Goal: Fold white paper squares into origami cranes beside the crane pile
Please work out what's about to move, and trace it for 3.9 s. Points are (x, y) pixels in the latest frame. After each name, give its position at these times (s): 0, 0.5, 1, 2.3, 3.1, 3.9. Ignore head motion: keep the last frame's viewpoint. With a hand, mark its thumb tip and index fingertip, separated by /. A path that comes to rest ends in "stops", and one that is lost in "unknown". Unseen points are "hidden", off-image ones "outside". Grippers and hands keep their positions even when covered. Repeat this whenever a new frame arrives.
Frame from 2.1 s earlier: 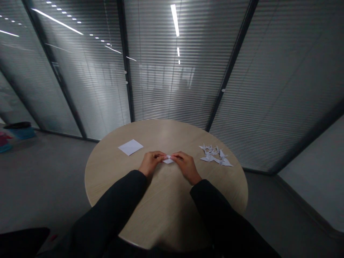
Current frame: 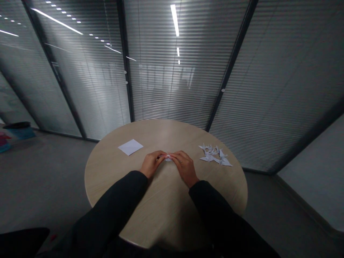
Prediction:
left hand: (168, 156)/(168, 157) (167, 155)/(167, 157) (166, 157)/(169, 155) (166, 157)/(168, 157) (170, 164)/(170, 163) (165, 157)/(169, 153)

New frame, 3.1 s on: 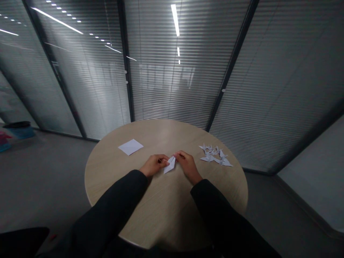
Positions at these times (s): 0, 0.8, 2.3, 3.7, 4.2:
partly folded white origami paper: (170, 164) (171, 155) (170, 155) (169, 159) (167, 158)
left hand: (170, 164)/(171, 163) (166, 157)/(170, 153) (168, 158)/(171, 154) (170, 158)/(169, 157) (167, 151)/(164, 152)
right hand: (174, 153)/(173, 157) (173, 156)/(173, 153) (173, 156)/(171, 156) (172, 158)/(171, 160) (166, 161)/(168, 158)

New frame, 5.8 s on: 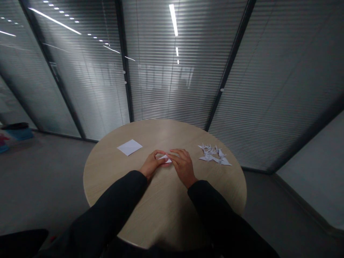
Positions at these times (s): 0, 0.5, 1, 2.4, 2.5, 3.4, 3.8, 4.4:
right hand: (170, 158)/(165, 155) (170, 157)/(166, 157) (170, 158)/(166, 157) (169, 158)/(167, 159) (170, 157)/(167, 159) (169, 163)/(169, 165) (169, 162)/(166, 163) (169, 158)/(168, 161)

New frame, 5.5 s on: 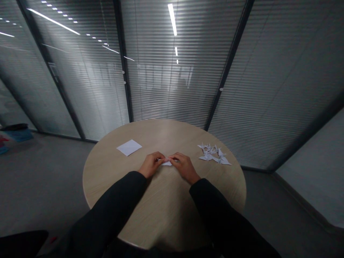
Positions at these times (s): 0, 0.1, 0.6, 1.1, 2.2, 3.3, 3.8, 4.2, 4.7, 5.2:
partly folded white origami paper: (167, 163) (167, 162) (167, 161) (167, 160) (167, 158) (167, 158) (167, 159) (166, 160) (168, 155) (167, 153)
left hand: (168, 159)/(167, 162) (168, 158)/(167, 162) (168, 158)/(167, 159) (168, 158)/(167, 158) (167, 157)/(166, 159) (166, 157)/(167, 155) (166, 156)/(166, 158) (166, 157)/(166, 160) (168, 160)/(164, 142) (169, 157)/(166, 155)
right hand: (169, 159)/(167, 161) (169, 158)/(167, 160) (170, 157)/(167, 155) (171, 157)/(164, 155) (171, 156)/(168, 155) (170, 157)/(166, 157) (169, 157)/(167, 158) (168, 159)/(166, 158) (173, 155)/(170, 157) (171, 155)/(169, 154)

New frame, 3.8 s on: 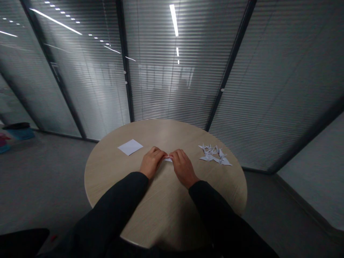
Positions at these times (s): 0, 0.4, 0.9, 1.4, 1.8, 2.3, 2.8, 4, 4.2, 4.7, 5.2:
partly folded white origami paper: (168, 159) (167, 160) (169, 155) (168, 153) (169, 156) (169, 157) (167, 154) (167, 153) (165, 152) (164, 151) (167, 154)
left hand: (167, 156)/(168, 158) (167, 157)/(167, 160) (169, 160)/(165, 142) (171, 157)/(167, 155) stops

